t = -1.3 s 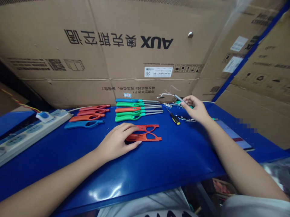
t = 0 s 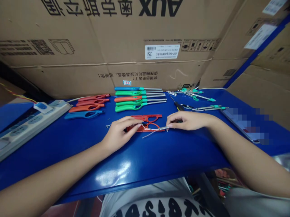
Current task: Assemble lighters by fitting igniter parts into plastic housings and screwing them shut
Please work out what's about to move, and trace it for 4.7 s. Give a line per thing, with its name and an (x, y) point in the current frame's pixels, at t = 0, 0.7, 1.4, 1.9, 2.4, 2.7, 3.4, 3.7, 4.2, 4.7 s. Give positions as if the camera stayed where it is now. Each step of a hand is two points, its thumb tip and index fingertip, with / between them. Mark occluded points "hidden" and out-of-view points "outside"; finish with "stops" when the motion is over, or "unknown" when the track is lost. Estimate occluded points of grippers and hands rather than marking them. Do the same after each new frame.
red lighter housing base half: (144, 128) (146, 129) (144, 131) (144, 132) (144, 133) stops
metal nozzle tube with wires and green collar: (167, 127) (168, 127) (166, 128) (167, 128) (169, 127) (170, 126) (169, 126) (168, 128) (171, 127) (172, 128)
left hand: (140, 125)/(143, 124) (142, 126)/(143, 126) (143, 126)/(144, 126) (142, 129)/(145, 127) (141, 131)/(146, 131) (141, 131)/(146, 132) (142, 139)/(147, 132) (142, 139)/(147, 133) (140, 138)/(146, 134) (142, 137)/(147, 127)
right hand: (168, 128)/(168, 131) (168, 131)/(169, 129) (169, 127)/(169, 131) (171, 126)/(175, 131) (165, 131)/(166, 129) (160, 131)/(166, 129) (159, 131)/(163, 128) (158, 131)/(156, 129) (150, 130)/(149, 131) (152, 130)/(152, 131)

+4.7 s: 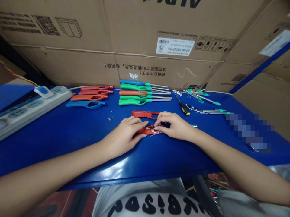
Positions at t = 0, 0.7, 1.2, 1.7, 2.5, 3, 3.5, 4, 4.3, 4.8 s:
left hand: (145, 133)/(150, 124) (148, 135)/(155, 129) (149, 135)/(153, 132) (147, 136)/(154, 128) (143, 136)/(154, 131) stops
right hand: (156, 128)/(155, 129) (158, 128)/(159, 131) (159, 129)/(158, 130) (166, 131)/(163, 130) (161, 128)/(160, 130) (162, 130)/(159, 130) (161, 130)/(158, 132) stops

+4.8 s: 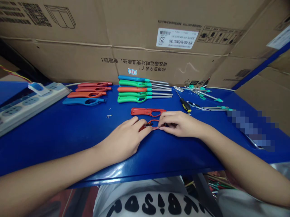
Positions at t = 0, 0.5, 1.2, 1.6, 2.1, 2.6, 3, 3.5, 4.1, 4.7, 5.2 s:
metal nozzle tube with wires and green collar: hidden hidden hidden hidden (177, 122) (183, 125) (183, 128) (183, 128) (180, 127) hidden hidden
green plastic trigger: hidden hidden hidden hidden hidden hidden hidden (170, 113) (160, 122) (156, 126) (153, 127)
right hand: (162, 129)/(159, 130) (163, 128)/(159, 130) (163, 127)/(159, 129) (163, 128)/(159, 130) (176, 108)/(168, 111) (203, 99)/(203, 101) (202, 98)/(203, 99) (173, 116)/(175, 115) (166, 126)/(168, 127) (163, 127)/(162, 128) (160, 128)/(159, 130)

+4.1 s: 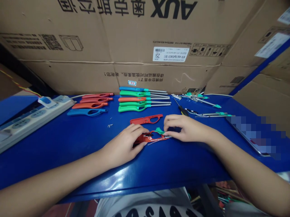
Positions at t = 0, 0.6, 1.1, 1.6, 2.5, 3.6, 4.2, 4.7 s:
green plastic trigger: (159, 131) (155, 134) (153, 136) stops
left hand: (145, 141)/(150, 134) (145, 143)/(150, 137) (145, 142)/(149, 137) (146, 143)/(149, 138) (145, 143)/(152, 134) (146, 142)/(150, 136) (146, 143)/(148, 140) (150, 136)/(151, 125)
right hand: (165, 134)/(167, 135) (163, 135)/(161, 136) (159, 136)/(159, 139) (159, 137)/(158, 140) (161, 139)/(160, 141) (198, 103)/(196, 102) (194, 104)/(194, 104) (166, 116)/(169, 114)

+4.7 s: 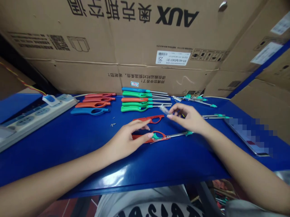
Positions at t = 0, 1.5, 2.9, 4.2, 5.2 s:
clear gas reservoir: (164, 110) (146, 133) stops
left hand: (153, 135)/(154, 125) (152, 134)/(149, 139) (152, 134)/(154, 138) (153, 135)/(156, 138) (154, 136)/(156, 134)
right hand: (168, 117)/(170, 115) (156, 133)/(157, 132) (156, 132)/(158, 135) (155, 131)/(157, 134) (155, 129)/(158, 133)

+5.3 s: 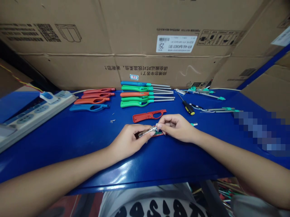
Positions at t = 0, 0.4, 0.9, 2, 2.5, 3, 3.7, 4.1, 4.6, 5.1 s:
clear gas reservoir: (146, 132) (146, 133) (146, 131) (145, 130) (141, 133) (141, 134) (140, 135) (140, 134) (141, 135) (142, 136)
left hand: (154, 133)/(158, 131) (155, 133)/(160, 131) (155, 134)/(159, 131) (154, 132)/(156, 131) (148, 135)/(146, 134) (146, 136)/(146, 136) (146, 136)/(146, 136) (147, 135)/(146, 137) (146, 135)/(146, 136) (149, 138)/(153, 134)
right hand: (155, 128)/(159, 130) (153, 130)/(159, 132) (153, 128)/(161, 132) (154, 125)/(157, 130) (158, 117)/(157, 123) (159, 118)/(157, 122) (159, 136)/(148, 134) (159, 137)/(148, 134) (160, 140)/(149, 138) (169, 132)/(164, 132)

